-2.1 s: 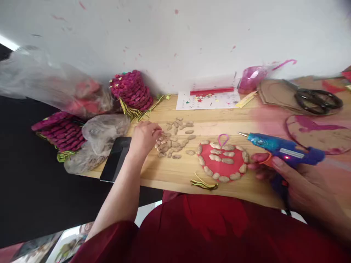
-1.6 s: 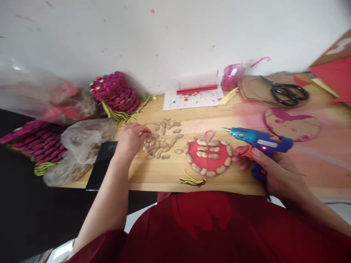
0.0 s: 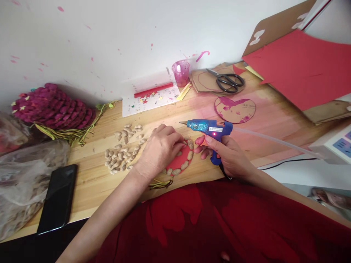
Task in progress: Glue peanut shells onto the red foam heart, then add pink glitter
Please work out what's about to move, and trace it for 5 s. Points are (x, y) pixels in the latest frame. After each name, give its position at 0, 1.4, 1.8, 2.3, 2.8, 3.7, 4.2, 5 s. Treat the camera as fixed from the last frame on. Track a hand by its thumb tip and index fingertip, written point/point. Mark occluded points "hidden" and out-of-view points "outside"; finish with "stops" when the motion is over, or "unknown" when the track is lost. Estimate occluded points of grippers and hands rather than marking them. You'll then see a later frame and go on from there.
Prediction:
left hand: (182, 143)/(182, 143) (147, 144)/(149, 150) (131, 151)/(132, 156) (148, 146)/(151, 143) (100, 156)/(104, 151) (122, 149)/(123, 151) (154, 148)/(154, 150) (166, 171)/(144, 143)
right hand: (203, 137)/(200, 143) (202, 137)/(199, 144) (200, 138)/(198, 144) (201, 138)/(197, 143) (198, 140)/(200, 146) (197, 141)/(196, 147) (198, 140)/(196, 149) (200, 133)/(197, 137)

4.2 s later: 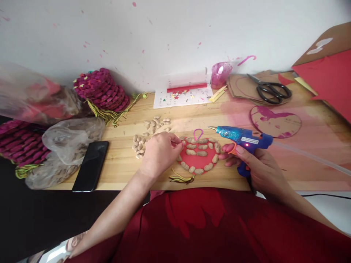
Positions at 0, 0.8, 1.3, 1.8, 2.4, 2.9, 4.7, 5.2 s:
blue hot glue gun: (247, 139) (248, 134) (248, 143) (248, 143) (239, 140) (245, 139) (242, 138) (242, 137)
left hand: (180, 143)/(179, 145) (188, 168)/(175, 136) (184, 162)/(182, 128) (181, 154)/(184, 134) (184, 148)/(188, 143) (194, 140)/(194, 141) (134, 129)/(139, 129) (154, 129)/(156, 130)
right hand: (233, 145)/(227, 153) (236, 138)/(230, 142) (235, 149)/(226, 150) (236, 150)/(225, 148) (229, 145)/(220, 148) (233, 145)/(226, 147) (227, 150)/(228, 150) (230, 146)/(229, 149)

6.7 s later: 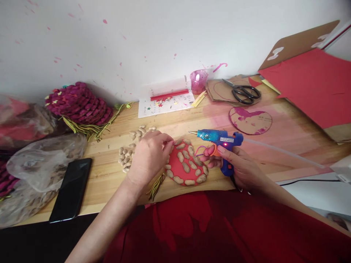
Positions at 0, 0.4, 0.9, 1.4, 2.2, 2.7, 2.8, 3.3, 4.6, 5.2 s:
blue hot glue gun: (224, 139) (224, 139) (227, 134) (227, 132) (245, 121) (233, 147) (232, 151) (224, 158) (225, 157) (224, 155)
peanut shell: hidden hidden (183, 146) (199, 154) (192, 155) (172, 148) (172, 149) (169, 153) stops
left hand: (172, 142)/(173, 144) (178, 147)/(180, 147) (182, 147)/(183, 147) (195, 155)/(194, 156) (192, 153)/(191, 150) (172, 150)/(170, 155) (171, 152)/(168, 158) (168, 155)/(168, 161) stops
right hand: (216, 148)/(211, 153) (216, 147)/(211, 152) (217, 143)/(212, 150) (204, 156)/(208, 141) (221, 137)/(221, 135) (228, 161)/(218, 177) (224, 165)/(223, 187) (214, 171)/(219, 189) (213, 171)/(222, 191) (212, 169)/(216, 187)

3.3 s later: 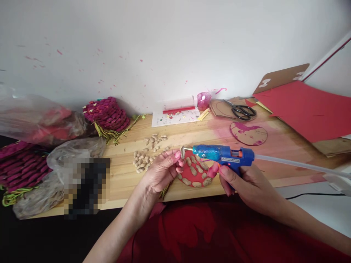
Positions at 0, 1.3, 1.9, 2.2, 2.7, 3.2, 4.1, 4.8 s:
right hand: (219, 165)/(223, 183) (218, 165)/(226, 185) (217, 164)/(221, 182) (216, 164)/(220, 183) (216, 166)/(222, 185) (217, 174)/(227, 194) (218, 174)/(228, 194) (217, 173)/(219, 184)

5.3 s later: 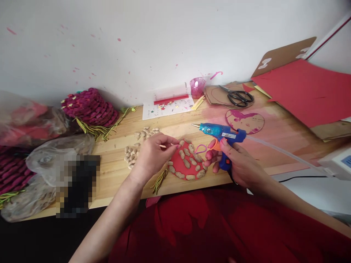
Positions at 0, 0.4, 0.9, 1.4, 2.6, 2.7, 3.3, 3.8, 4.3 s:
blue hot glue gun: (225, 134) (218, 135) (218, 136) stops
left hand: (179, 145)/(177, 144) (179, 144)/(180, 146) (182, 145)/(179, 148) (182, 144)/(179, 148) (171, 146)/(180, 141) (171, 150)/(183, 143) (179, 156)/(186, 144) stops
right hand: (218, 140)/(213, 151) (211, 141)/(208, 149) (211, 141)/(205, 148) stops

